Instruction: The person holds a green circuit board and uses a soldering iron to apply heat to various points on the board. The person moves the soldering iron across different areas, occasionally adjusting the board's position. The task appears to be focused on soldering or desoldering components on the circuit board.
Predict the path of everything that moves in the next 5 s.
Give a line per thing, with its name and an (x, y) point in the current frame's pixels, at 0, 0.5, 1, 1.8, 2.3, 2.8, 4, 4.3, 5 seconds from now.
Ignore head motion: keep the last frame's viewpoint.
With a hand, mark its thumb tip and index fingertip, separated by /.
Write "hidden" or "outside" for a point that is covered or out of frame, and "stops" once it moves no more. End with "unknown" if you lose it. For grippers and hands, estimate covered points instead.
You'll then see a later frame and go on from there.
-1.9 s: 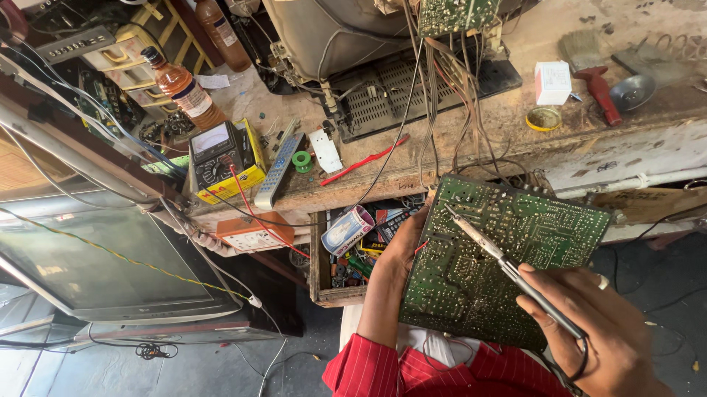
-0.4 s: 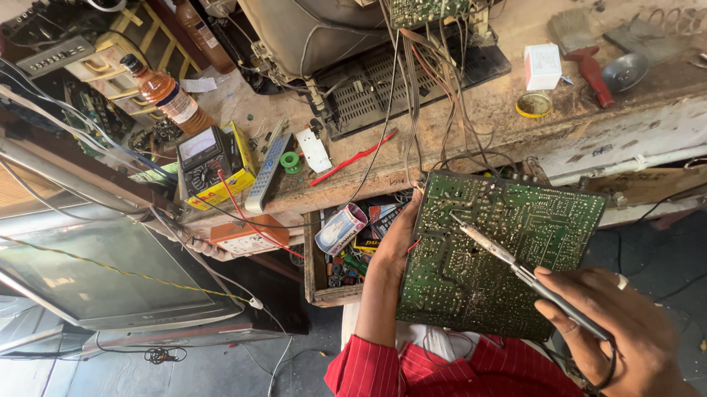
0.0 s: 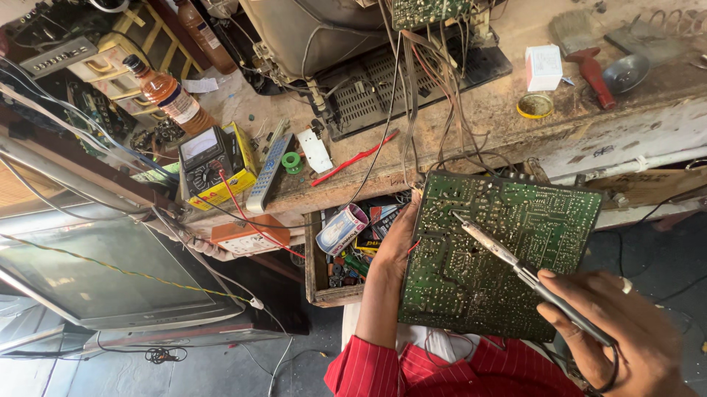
large green circuit board: (496, 256) (499, 255) (493, 259) (504, 262) (510, 262) (507, 262) (504, 262) stops
soldering iron: (527, 276) (518, 277) (511, 280) (514, 287) (516, 288) (510, 287) (504, 289) (507, 287) (550, 233)
left hand: (413, 192)/(436, 197) (414, 192)/(435, 196) (415, 170)/(446, 185) (434, 167)/(446, 166) (435, 166)/(450, 174) (430, 164)/(448, 173) (422, 164)/(440, 167) (428, 162)/(444, 168) (438, 165)/(451, 166)
right hand: (546, 304)/(549, 267) (537, 305)/(538, 269) (528, 310)/(532, 275) (525, 315)/(533, 282) (525, 317)/(531, 280) (522, 318)/(530, 286) (508, 308)/(520, 285) (513, 311)/(524, 285) (590, 241)/(576, 233)

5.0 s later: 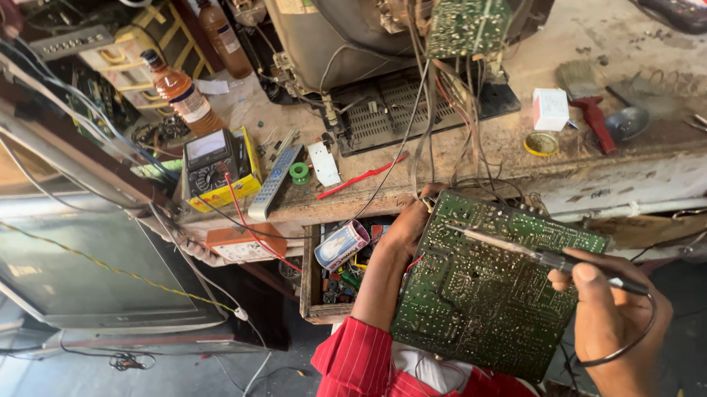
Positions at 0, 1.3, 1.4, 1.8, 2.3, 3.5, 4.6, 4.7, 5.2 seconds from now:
large green circuit board: (495, 287) (488, 269) (486, 269) (486, 270) (486, 271) (492, 274) (496, 279) (497, 279) (507, 281)
soldering iron: (547, 258) (522, 222) (519, 222) (523, 224) (525, 226) (554, 224) (529, 274) (528, 278) (525, 284)
left hand: (438, 187)/(450, 190) (441, 184)/(454, 179) (442, 183)/(455, 178) (444, 182)/(456, 181) (448, 185)/(458, 180) (443, 182)/(463, 183) (442, 181)/(458, 188) (441, 183)/(457, 187) (435, 188)/(448, 193)
right hand: (584, 268)/(571, 260) (552, 225)/(550, 217) (549, 226)/(548, 216) (554, 236)/(552, 235) (557, 233)/(554, 233) (604, 233)/(599, 219) (537, 290)/(553, 275) (535, 296)/(548, 277) (524, 304)/(541, 277)

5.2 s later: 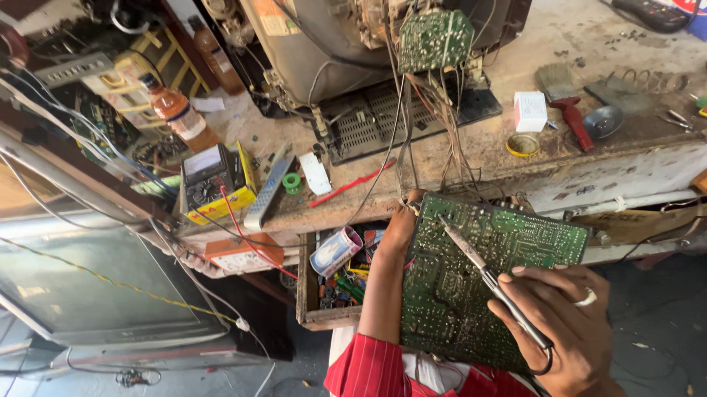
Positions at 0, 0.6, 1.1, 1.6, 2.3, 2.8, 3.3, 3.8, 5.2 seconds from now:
soldering iron: (493, 282) (492, 279) (494, 285) (492, 286) (488, 289) (493, 287) (498, 284) (511, 278) (514, 300)
gray multi-wire cable: (404, 138) (401, 139) (404, 141) (402, 139) (405, 142) (403, 142) (402, 143) (435, 139) (435, 139)
left hand: (418, 195)/(431, 199) (422, 189)/(439, 203) (424, 192)/(433, 198) (422, 196)/(437, 202) (427, 196)/(434, 203) (416, 193)/(430, 198) (397, 213)/(426, 216) (416, 198)/(434, 205) (421, 199)/(436, 197)
right hand: (492, 301)/(505, 275) (491, 302)/(506, 270) (492, 307)/(506, 282) (493, 308)/(506, 281) (490, 315)/(499, 293) (491, 311)/(504, 280) (500, 307)/(511, 278) (518, 298)/(528, 275) (526, 325)/(528, 299)

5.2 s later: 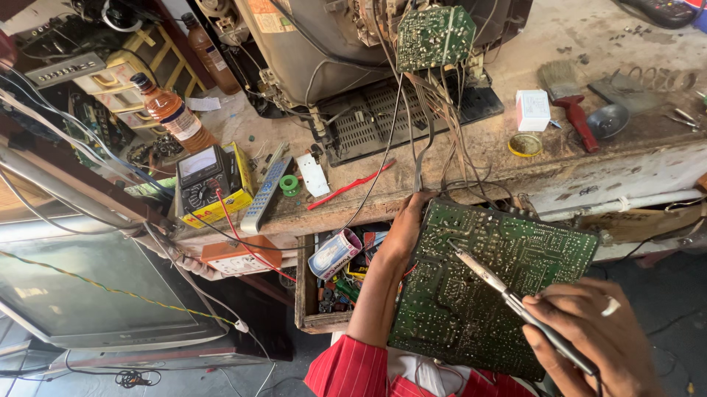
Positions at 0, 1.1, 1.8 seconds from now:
soldering iron: (517, 304) (517, 304) (529, 293)
right hand: (529, 331)/(531, 304) (528, 319)/(532, 295) (548, 313)/(554, 287)

